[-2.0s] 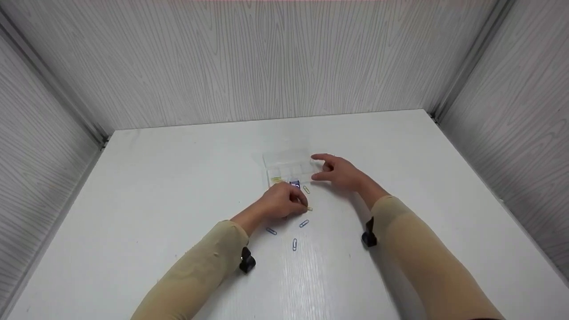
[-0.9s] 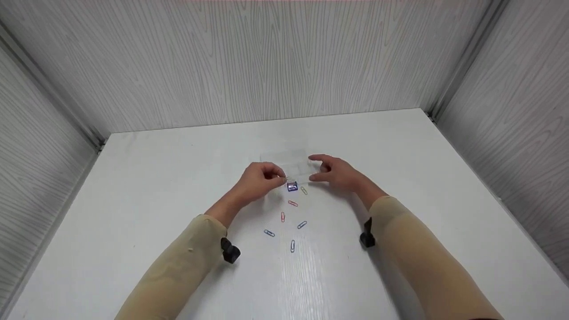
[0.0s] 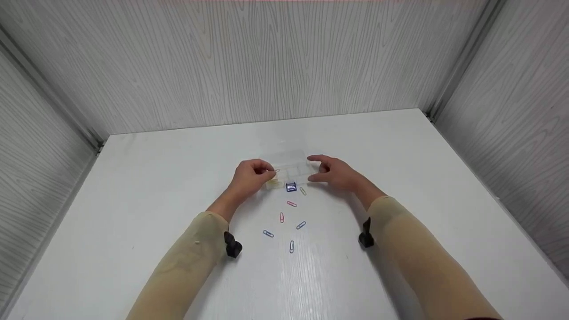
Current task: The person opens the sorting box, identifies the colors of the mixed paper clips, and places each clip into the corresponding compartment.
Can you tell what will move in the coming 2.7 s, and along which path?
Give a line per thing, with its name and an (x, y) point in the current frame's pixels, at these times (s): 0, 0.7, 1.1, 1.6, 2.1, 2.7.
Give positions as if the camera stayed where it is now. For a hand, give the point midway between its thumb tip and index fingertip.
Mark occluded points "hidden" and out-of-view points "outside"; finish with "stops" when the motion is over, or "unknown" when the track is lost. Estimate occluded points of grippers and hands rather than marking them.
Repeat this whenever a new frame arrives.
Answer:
left hand: (271, 167) (272, 166) (281, 170) (297, 184) (299, 186) (301, 191)

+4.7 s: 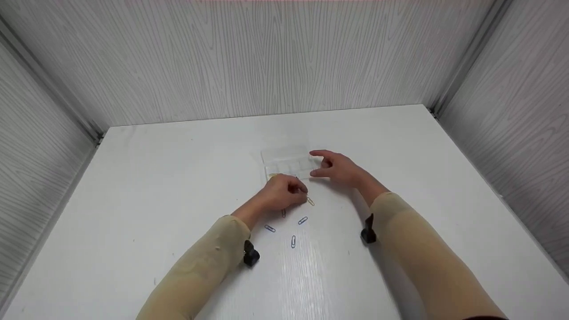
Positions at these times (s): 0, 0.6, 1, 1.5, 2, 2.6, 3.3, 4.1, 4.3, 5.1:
yellow paper clip: (310, 201) (312, 201) (310, 199) (302, 183) (285, 163) hidden hidden hidden hidden hidden
left hand: (303, 191) (305, 196) (302, 193) (295, 179) (276, 160) (274, 161) (270, 192) (268, 219) (268, 221) (267, 224)

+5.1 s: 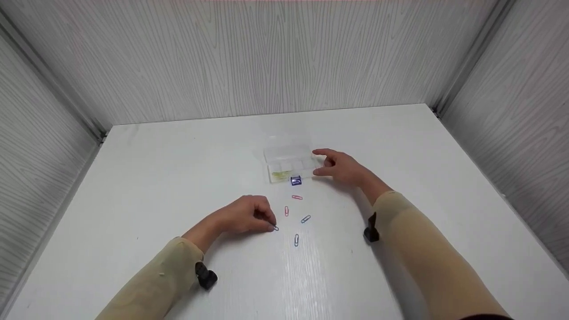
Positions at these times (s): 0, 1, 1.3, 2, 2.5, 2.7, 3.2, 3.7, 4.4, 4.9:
blue paper clip: (274, 228) (274, 227) (275, 227) (275, 192) (277, 162) (276, 160) (274, 166) stops
left hand: (270, 222) (270, 223) (270, 222) (271, 188) (272, 159) (270, 156) (269, 154) (276, 174) (294, 222) (294, 233)

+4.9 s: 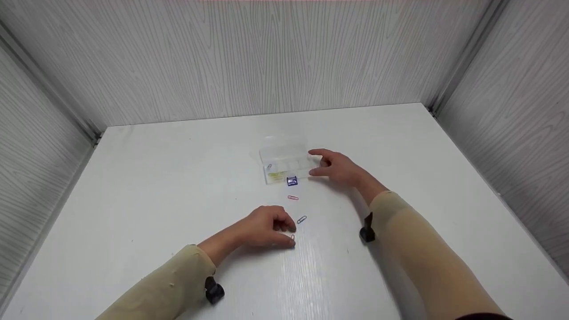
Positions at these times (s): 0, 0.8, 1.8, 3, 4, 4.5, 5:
blue paper clip: (293, 241) (292, 239) (290, 235) (276, 173) (269, 161) hidden hidden
left hand: (291, 234) (291, 235) (289, 228) (270, 168) (262, 154) (264, 155) (288, 189)

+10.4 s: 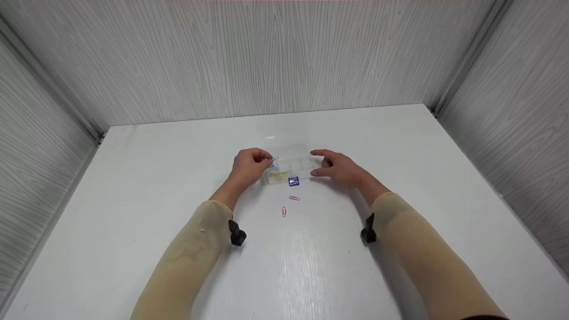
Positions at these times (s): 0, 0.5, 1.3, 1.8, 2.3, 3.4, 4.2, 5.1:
left hand: (268, 156) (267, 158) (280, 197) (281, 202) (281, 204) (282, 206) (281, 211) (280, 203)

